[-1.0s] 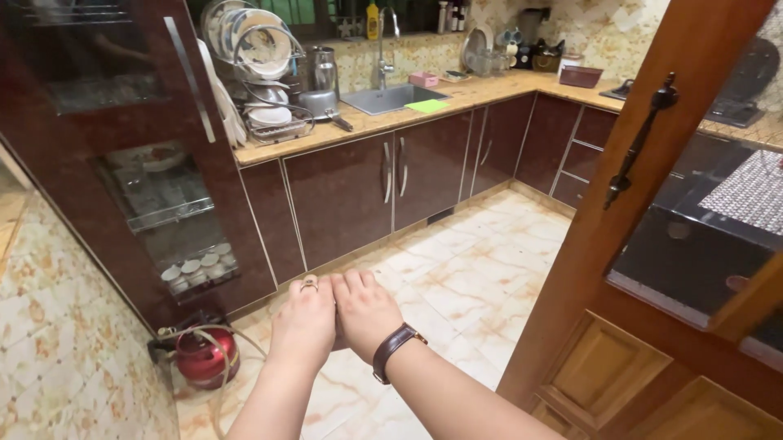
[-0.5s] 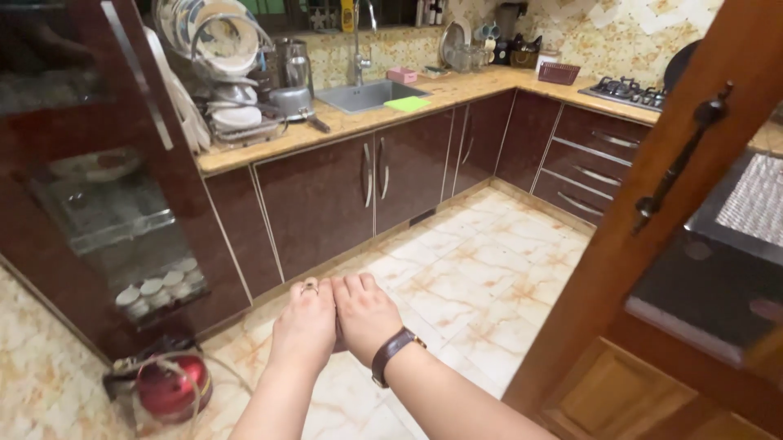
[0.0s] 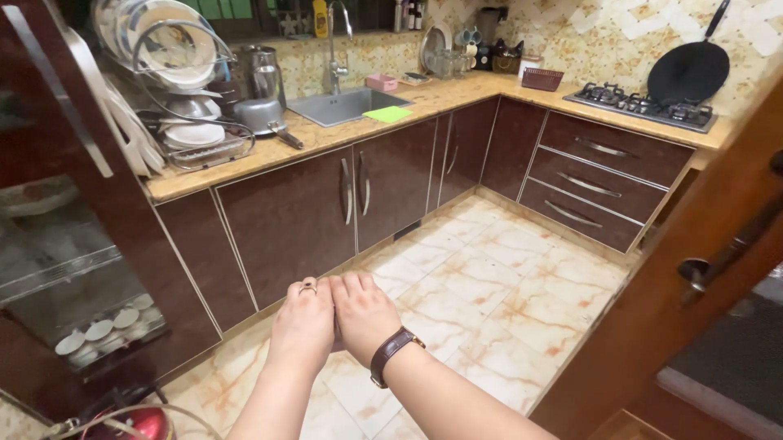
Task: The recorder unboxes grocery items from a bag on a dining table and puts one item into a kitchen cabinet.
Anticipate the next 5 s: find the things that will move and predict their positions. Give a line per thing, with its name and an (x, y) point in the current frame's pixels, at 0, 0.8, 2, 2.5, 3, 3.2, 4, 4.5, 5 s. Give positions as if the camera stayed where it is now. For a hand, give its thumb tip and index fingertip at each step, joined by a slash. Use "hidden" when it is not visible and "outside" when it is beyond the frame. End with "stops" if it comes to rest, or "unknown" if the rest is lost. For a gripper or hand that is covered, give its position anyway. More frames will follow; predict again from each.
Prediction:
small dark and pink grocery pack: (336, 332) (354, 237) (438, 186) (460, 165) (482, 161) (500, 154) (547, 151) (561, 142) (581, 138)
left hand: (325, 313)/(323, 292) (350, 220)/(353, 210) (436, 176)/(441, 168) (460, 157)/(466, 150) (482, 155)/(489, 148) (499, 150)/(506, 143) (548, 145)/(556, 140) (562, 136)/(571, 131) (584, 132)/(591, 128)
right hand: (337, 312)/(332, 283) (359, 223)/(360, 202) (442, 177)/(446, 161) (464, 158)/(471, 143) (488, 154)/(495, 143) (505, 147)/(511, 135) (552, 144)/(561, 134) (565, 136)/(577, 125) (588, 132)/(598, 123)

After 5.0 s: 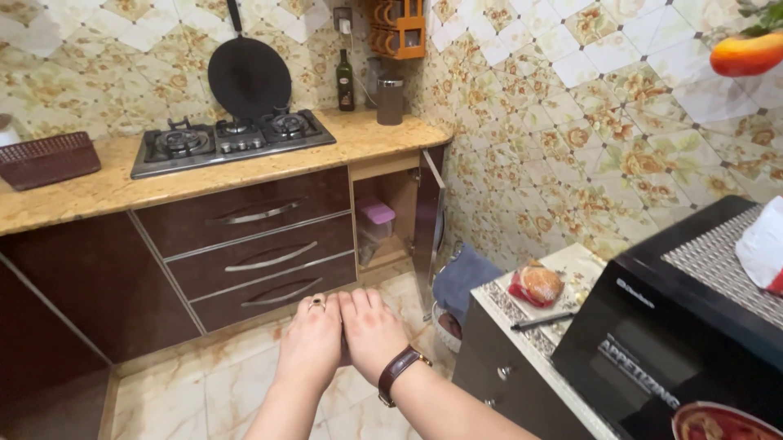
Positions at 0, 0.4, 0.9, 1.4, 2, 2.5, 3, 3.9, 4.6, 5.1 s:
small dark and pink grocery pack: (344, 345) (358, 291) (359, 261) (345, 223) (348, 203) (361, 188) (367, 177) (371, 161) (390, 170) (395, 198)
left hand: (332, 323)/(332, 303) (348, 274)/(347, 258) (350, 247)/(351, 235) (339, 211)/(342, 202) (344, 191)/(346, 184) (357, 179)/(359, 170) (363, 170)/(367, 164) (369, 158)/(374, 153) (385, 169)/(393, 163) (391, 196)/(397, 191)
right hand: (346, 324)/(343, 293) (359, 275)/(356, 248) (360, 248)/(359, 227) (346, 212)/(348, 192) (352, 191)/(352, 176) (364, 178)/(364, 163) (369, 167)/(370, 156) (374, 156)/(376, 146) (393, 170)/(394, 161) (397, 200)/(400, 190)

